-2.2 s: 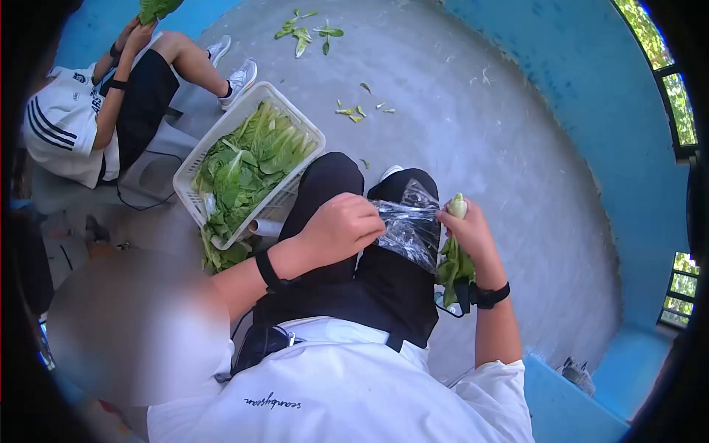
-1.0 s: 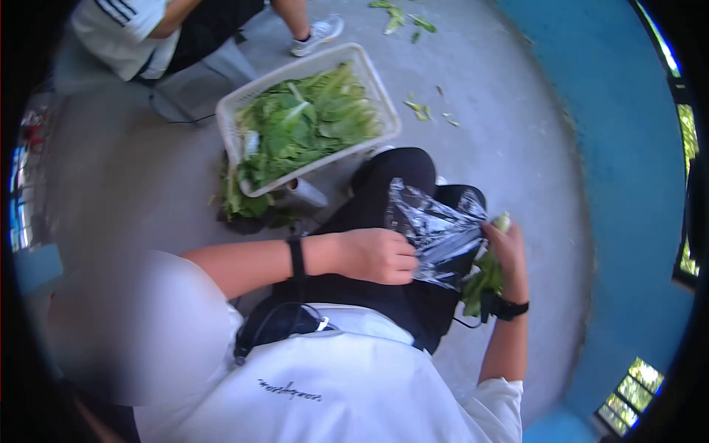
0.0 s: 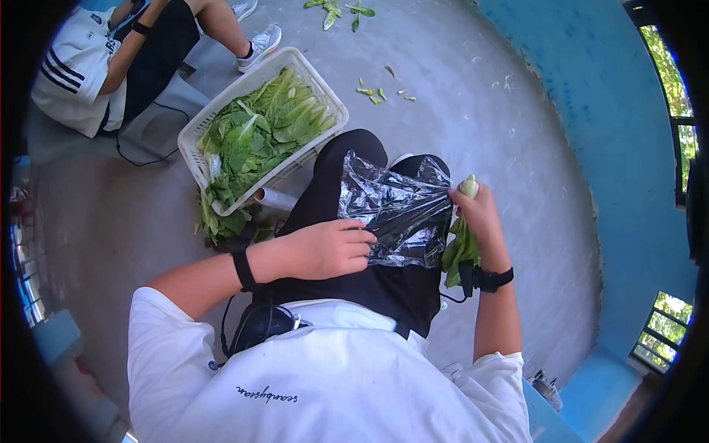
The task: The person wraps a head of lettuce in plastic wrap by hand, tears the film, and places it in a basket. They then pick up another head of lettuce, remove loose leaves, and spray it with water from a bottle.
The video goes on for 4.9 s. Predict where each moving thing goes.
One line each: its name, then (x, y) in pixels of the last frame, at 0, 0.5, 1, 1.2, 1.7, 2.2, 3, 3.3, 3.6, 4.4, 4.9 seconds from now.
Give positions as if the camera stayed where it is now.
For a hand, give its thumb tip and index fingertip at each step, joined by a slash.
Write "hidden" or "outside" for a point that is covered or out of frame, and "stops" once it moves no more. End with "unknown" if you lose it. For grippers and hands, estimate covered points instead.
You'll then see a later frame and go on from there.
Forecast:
head of green lettuce: (461, 240) (461, 237) (463, 239) (466, 240) (488, 257) (466, 266) (482, 290) (478, 290) (481, 291) (510, 249) (488, 263)
sheet of clear plastic wrap: (397, 213) (399, 210) (401, 205) (408, 208) (430, 213) (436, 203) (425, 221) (426, 223) (419, 225) (436, 230) (421, 219)
left hand: (355, 265)/(355, 259) (338, 274)/(342, 270) (393, 182)/(400, 136) (392, 195)/(410, 155) (412, 192)/(408, 185) (414, 191)/(402, 185) (427, 180)/(410, 165) (435, 188)/(427, 186) (431, 165)/(426, 172) (428, 198)/(423, 185) (416, 174)/(409, 168)
right hand: (451, 191)/(458, 195) (454, 186)/(459, 191) (454, 193)/(460, 196) (457, 196)/(463, 200) (490, 216)/(495, 219) (453, 231)/(462, 228) (468, 273)/(472, 265) (467, 267)/(473, 259) (468, 269)/(474, 259) (489, 260)/(500, 240) (467, 234)/(472, 223)

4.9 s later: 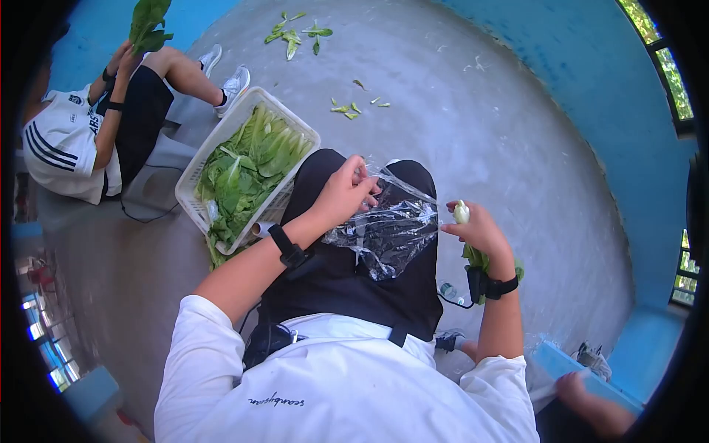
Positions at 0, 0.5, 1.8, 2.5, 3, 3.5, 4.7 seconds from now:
head of green lettuce: (474, 253) (472, 240) (441, 275) (476, 270) (479, 266) (478, 263) (472, 287)
sheet of clear plastic wrap: (390, 224) (402, 220) (387, 213) (398, 231) (401, 242) (408, 222) (417, 245)
left hand: (375, 181)/(368, 178) (366, 208)/(365, 206) (342, 200)/(351, 192) (326, 221)/(337, 216) (329, 235)/(336, 241) (365, 218)/(368, 217) (381, 245)/(381, 247)
right hand: (444, 228)/(449, 216) (467, 218)/(475, 214) (410, 248)/(411, 230) (477, 228)/(482, 224) (489, 237)/(494, 235) (472, 221)/(477, 219) (465, 257)/(472, 250)

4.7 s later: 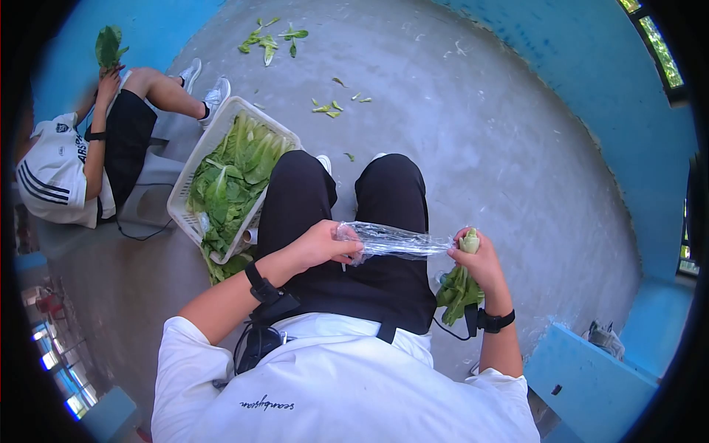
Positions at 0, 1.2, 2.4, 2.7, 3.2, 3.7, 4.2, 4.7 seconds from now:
head of green lettuce: (460, 280) (441, 261) (447, 244) (457, 241) (433, 253) (414, 294) (398, 276) (428, 280)
sheet of clear plastic wrap: (397, 241) (381, 231) (390, 226) (385, 209) (344, 211) (305, 201) (348, 214) (335, 212)
left hand: (359, 244)/(360, 247) (352, 246)/(357, 250) (342, 247)/(348, 255) (310, 211)/(311, 218) (268, 204)/(276, 209) (234, 198)/(244, 208) (265, 232)/(280, 242) (223, 170)/(234, 177)
right hand: (449, 250)/(457, 242) (415, 229)/(422, 221) (444, 197)/(452, 192) (462, 194)/(472, 187) (430, 212)/(446, 194) (378, 261)/(384, 238) (376, 222)/(396, 211) (420, 238)/(436, 223)

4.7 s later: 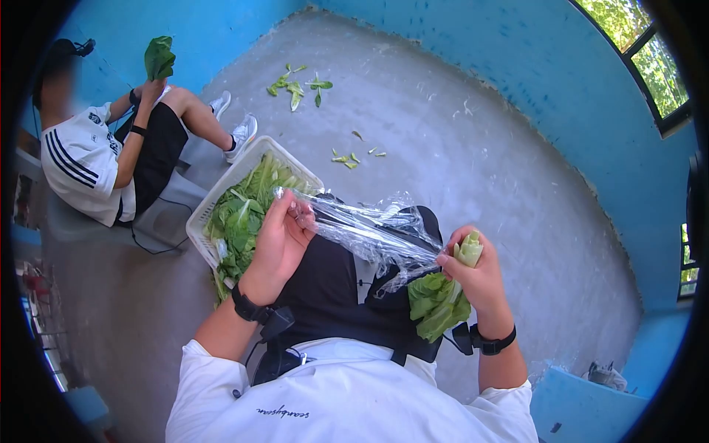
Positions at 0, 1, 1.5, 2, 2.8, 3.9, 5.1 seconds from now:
head of green lettuce: (445, 290) (480, 281) (467, 328) (468, 327) (480, 315) (468, 292) (480, 283)
sheet of clear plastic wrap: (377, 235) (408, 247) (410, 271) (411, 274) (412, 275) (405, 265) (412, 262)
left hand: (283, 193)/(292, 200) (363, 251)/(364, 229) (382, 271)/(377, 267) (379, 274)/(374, 275) (382, 273)/(380, 273) (375, 258)/(378, 257) (373, 254)/(379, 253)
right hand: (440, 258)/(451, 246) (471, 251)/(479, 241) (447, 307)/(451, 299) (455, 305)/(460, 298) (468, 286)/(471, 271) (461, 273)/(464, 268) (476, 262)/(484, 257)

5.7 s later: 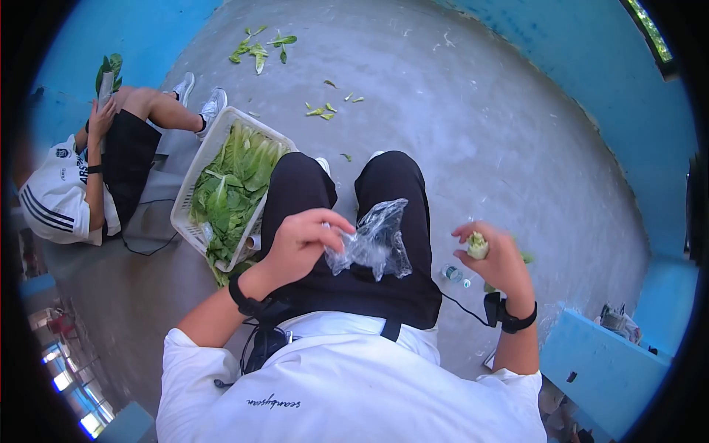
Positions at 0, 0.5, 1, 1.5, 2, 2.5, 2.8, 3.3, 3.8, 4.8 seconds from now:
head of green lettuce: (480, 249) (439, 230) (462, 270) (474, 261) (448, 259) (457, 244) (446, 244) (430, 242) (460, 245) (439, 278)
sheet of clear plastic wrap: (374, 240) (367, 269) (383, 255) (380, 248) (387, 235) (384, 225) (385, 218) (374, 221) (369, 274) (393, 268)
left hand: (331, 242)/(336, 251) (324, 288)/(327, 284) (325, 272)/(323, 266) (344, 220)/(344, 215) (363, 229)/(361, 218) (359, 237)/(363, 232) (377, 231)/(372, 211) (369, 223)/(369, 215) (357, 259)/(363, 248) (383, 267)/(382, 258)
right hand: (460, 256)/(462, 235) (418, 238)/(427, 223) (448, 249)/(459, 232) (451, 229)/(459, 222) (429, 227)/(441, 224) (451, 207)/(455, 202) (423, 207)/(432, 203) (403, 248)/(409, 236) (428, 240)/(435, 224) (417, 262)/(425, 249)

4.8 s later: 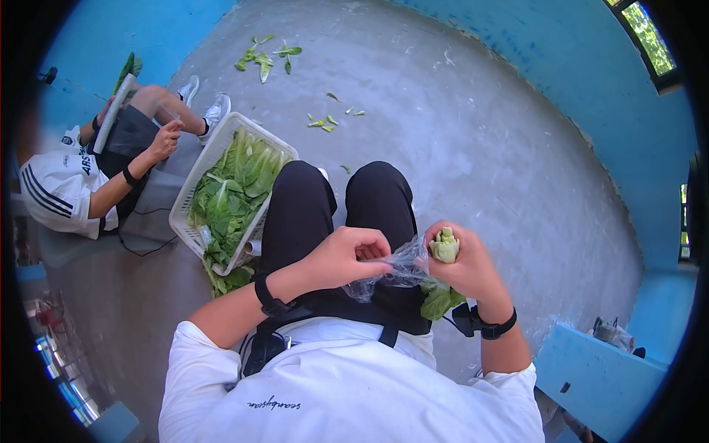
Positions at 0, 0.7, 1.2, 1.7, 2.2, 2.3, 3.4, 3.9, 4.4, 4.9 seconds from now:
head of green lettuce: (442, 277) (424, 287) (406, 274) (399, 270) (377, 268) (374, 267) (384, 255) (384, 254) (375, 258) (322, 257)
sheet of clear plastic wrap: (399, 268) (370, 283) (371, 294) (374, 289) (359, 287) (358, 286) (360, 272) (383, 221) (391, 220) (412, 197)
left hand: (389, 268)/(388, 259) (393, 253)/(398, 240) (398, 273)/(407, 241) (399, 261)/(401, 230) (385, 251)/(387, 229) (383, 249)/(385, 227) (374, 242)/(382, 222) (373, 237)/(380, 211) (363, 241)/(374, 230) (314, 242)/(316, 243)
right hand: (422, 262)/(430, 249) (391, 275)/(398, 253) (369, 246)/(382, 230) (363, 247)/(372, 227) (353, 243)/(356, 226) (354, 238)/(354, 224) (392, 214)/(390, 209) (386, 215)/(383, 209) (402, 211)/(400, 214) (481, 183)/(475, 187)

